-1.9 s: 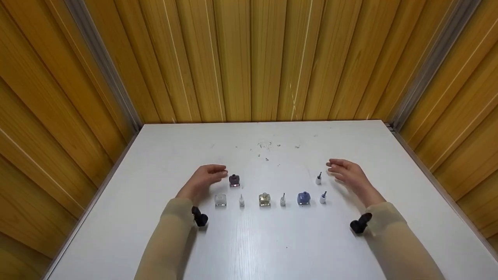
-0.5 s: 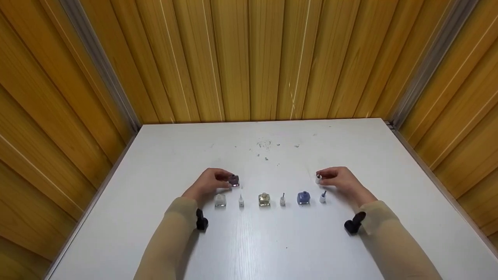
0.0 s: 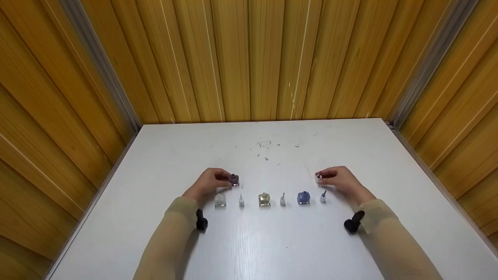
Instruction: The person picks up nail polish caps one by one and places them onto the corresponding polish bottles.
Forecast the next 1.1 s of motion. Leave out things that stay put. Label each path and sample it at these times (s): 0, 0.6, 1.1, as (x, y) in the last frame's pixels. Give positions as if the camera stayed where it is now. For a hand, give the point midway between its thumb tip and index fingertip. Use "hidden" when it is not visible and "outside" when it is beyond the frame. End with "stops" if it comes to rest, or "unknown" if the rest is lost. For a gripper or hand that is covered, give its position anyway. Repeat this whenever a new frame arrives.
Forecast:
dark purple nail polish bottle: (234, 180) (231, 177) (226, 165)
left hand: (235, 184) (233, 180) (229, 171)

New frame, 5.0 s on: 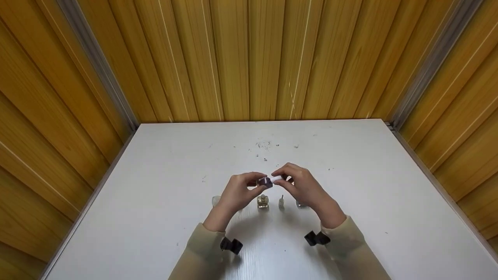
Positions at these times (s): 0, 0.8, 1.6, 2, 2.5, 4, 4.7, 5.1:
right hand: (277, 181) (280, 168) (281, 170) stops

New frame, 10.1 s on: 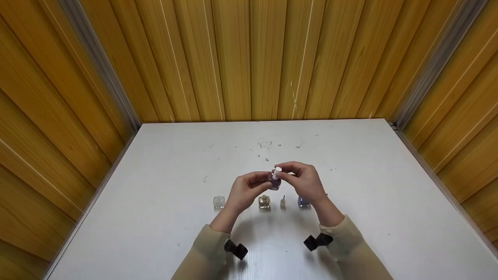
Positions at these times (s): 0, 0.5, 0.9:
dark purple nail polish bottle: (275, 182) (270, 181) (256, 176)
white cap with dark purple brush: (277, 172) (272, 171) (256, 167)
left hand: (276, 182) (272, 181) (259, 176)
right hand: (280, 173) (274, 172) (260, 169)

